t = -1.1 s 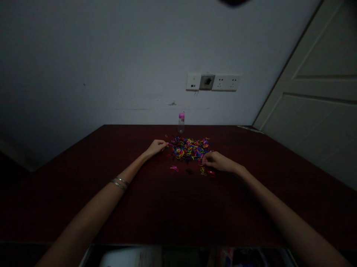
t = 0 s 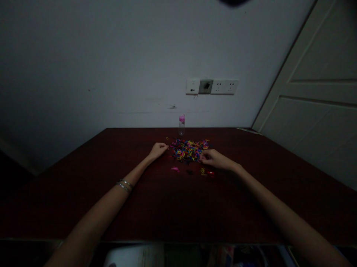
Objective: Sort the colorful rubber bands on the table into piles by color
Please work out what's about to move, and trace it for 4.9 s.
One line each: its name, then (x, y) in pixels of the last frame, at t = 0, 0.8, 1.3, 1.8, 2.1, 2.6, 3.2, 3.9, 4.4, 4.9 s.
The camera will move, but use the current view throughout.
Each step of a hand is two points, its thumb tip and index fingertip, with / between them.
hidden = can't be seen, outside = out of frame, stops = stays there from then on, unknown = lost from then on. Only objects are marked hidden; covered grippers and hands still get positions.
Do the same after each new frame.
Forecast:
pink rubber band: (200, 160) (173, 172) stops
red rubber band: hidden hidden (169, 157) (169, 155) (191, 159) (211, 171) (214, 174) hidden hidden hidden
yellow rubber band: hidden hidden (212, 161) (212, 161) (212, 161) (212, 161) (212, 161) (213, 161) (210, 161) (205, 165)
left hand: (169, 146)/(169, 151) (170, 148)/(169, 150) (169, 158)/(169, 155) (168, 154)/(169, 155) (190, 159)/(190, 160) (211, 169)/(209, 166) (168, 139)/(166, 141) (169, 142)/(168, 144) stops
right hand: (203, 161)/(202, 163) (189, 160)/(188, 162) (210, 152)/(209, 153) (215, 152)/(213, 153) (216, 152)/(214, 153) (217, 153)/(214, 154) (217, 160)/(213, 160) (216, 160)/(215, 161) (211, 161)/(210, 163) (208, 164)/(206, 166)

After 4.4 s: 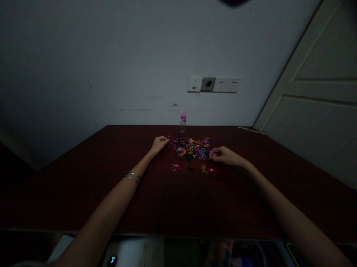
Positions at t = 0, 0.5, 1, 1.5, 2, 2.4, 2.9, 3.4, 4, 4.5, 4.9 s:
yellow rubber band: (211, 159) (206, 162) (203, 168) hidden hidden hidden hidden hidden hidden hidden hidden
pink rubber band: hidden hidden (172, 143) (169, 143) (169, 144) (168, 150) (176, 163) (177, 165) hidden hidden hidden
pink rubber band: hidden hidden hidden hidden hidden hidden hidden (205, 159) (205, 155) (178, 164) (177, 167)
left hand: (169, 140)/(169, 142) (169, 141)/(169, 142) (171, 144)/(172, 144) (168, 144)/(168, 144) (169, 143)/(168, 144) (167, 150)/(166, 151) (175, 164)/(174, 164) (171, 145)/(169, 149) (170, 145)/(168, 149) (170, 145)/(168, 149) (167, 142)/(167, 143)
right hand: (212, 159)/(211, 160) (209, 162)/(207, 163) (210, 158)/(207, 159) (210, 158)/(207, 158) (210, 158)/(207, 159) (210, 159)/(207, 160) (210, 158)/(207, 159) (206, 161)/(204, 160) (206, 157)/(205, 158) (181, 166)/(179, 167) (201, 151)/(199, 153)

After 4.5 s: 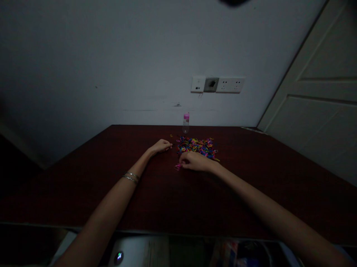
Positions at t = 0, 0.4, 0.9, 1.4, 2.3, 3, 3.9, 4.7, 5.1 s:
black rubber band: hidden hidden hidden (174, 143) (195, 163) (193, 167) hidden hidden hidden
yellow rubber band: hidden hidden (216, 160) (216, 160) (216, 160) (216, 159) (216, 157) (210, 159) (206, 166)
left hand: (173, 144)/(171, 149) (170, 142)/(170, 143) (173, 146)/(173, 145) (173, 144)/(174, 145) (195, 161)/(196, 162) (167, 137)/(169, 141) (168, 139)/(169, 143) (168, 140)/(169, 144) (170, 141)/(171, 145)
right hand: (185, 165)/(183, 166) (204, 151)/(202, 153) (225, 145)/(224, 146) (225, 147)/(222, 148) (224, 148)/(222, 148) (218, 162)/(216, 160) (217, 157)/(218, 158) (211, 160)/(211, 158) (208, 167)/(207, 164)

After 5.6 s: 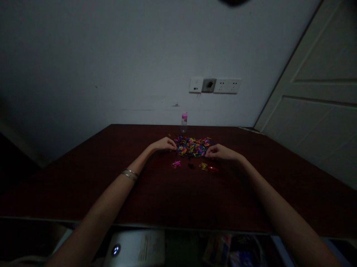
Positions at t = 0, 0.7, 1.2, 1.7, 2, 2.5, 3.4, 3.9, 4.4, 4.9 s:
black rubber band: (176, 151) (176, 154) (183, 154) (191, 165) (191, 167) hidden hidden hidden hidden hidden
black rubber band: hidden hidden hidden hidden hidden hidden (196, 154) (194, 162) (191, 167) hidden
black rubber band: hidden hidden hidden hidden hidden hidden hidden hidden (183, 155) (190, 159)
left hand: (175, 150)/(176, 150) (176, 155)/(176, 154) (181, 154)/(182, 155) (191, 167)/(191, 166) (188, 152)/(184, 156) (170, 138)/(170, 143) (169, 138)/(170, 144) (180, 148)/(180, 150) (181, 156)/(183, 157) (188, 159)/(189, 160)
right hand: (206, 156)/(207, 159) (207, 156)/(208, 158) (206, 154)/(207, 156) (201, 153)/(198, 151) (197, 157)/(193, 155) (194, 157)/(193, 157) (198, 153)/(197, 155) (196, 162)/(196, 163) (201, 154)/(199, 155) (206, 150)/(204, 151)

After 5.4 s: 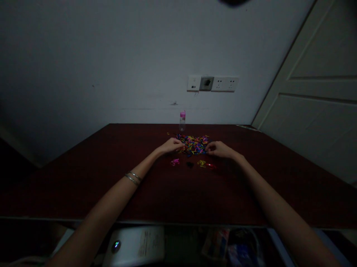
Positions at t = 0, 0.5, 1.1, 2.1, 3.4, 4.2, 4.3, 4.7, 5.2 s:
black rubber band: hidden (207, 151) (207, 147) (189, 161) (191, 165) hidden hidden hidden hidden
dark blue rubber band: hidden hidden hidden hidden (175, 147) (207, 156) (215, 159) (221, 166) (221, 167)
left hand: (185, 145)/(183, 150) (171, 137)/(172, 142) (171, 138)/(172, 142) (172, 139)/(173, 143) (174, 147)/(174, 148) (205, 156)/(207, 157) (212, 159)/(214, 159) (221, 164)/(220, 164) (177, 134)/(177, 136)
right hand: (209, 153)/(207, 152) (209, 151)/(207, 153) (208, 146)/(208, 147) (194, 161)/(191, 162) (204, 150)/(202, 151) (211, 145)/(209, 146) (213, 144)/(210, 145) (216, 143)/(213, 143) (213, 149)/(211, 149)

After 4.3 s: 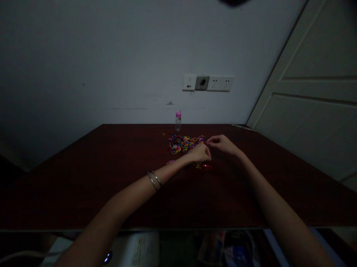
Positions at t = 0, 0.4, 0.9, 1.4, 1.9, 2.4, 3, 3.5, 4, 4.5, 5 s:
dark blue rubber band: (210, 159) (217, 166) stops
pink rubber band: hidden hidden hidden (205, 150) (204, 147) (183, 156) (173, 165) hidden hidden hidden hidden
black rubber band: hidden hidden hidden hidden hidden hidden hidden hidden (169, 145) (169, 150) (180, 152)
left hand: (208, 160)/(209, 160) (216, 165)/(215, 164) (173, 135)/(173, 137) (166, 136)/(167, 137) (165, 137)/(167, 138) (165, 138)/(167, 139) (169, 140)/(169, 140) (170, 141)/(168, 143) (169, 144)/(168, 145) (167, 151)/(168, 151) (175, 153)/(177, 154)
right hand: (209, 145)/(206, 145) (211, 144)/(208, 144) (209, 149)/(206, 149) (206, 152)/(204, 152) (204, 147)/(203, 148) (184, 155)/(183, 156) (190, 152)/(185, 152) (209, 147)/(205, 146) stops

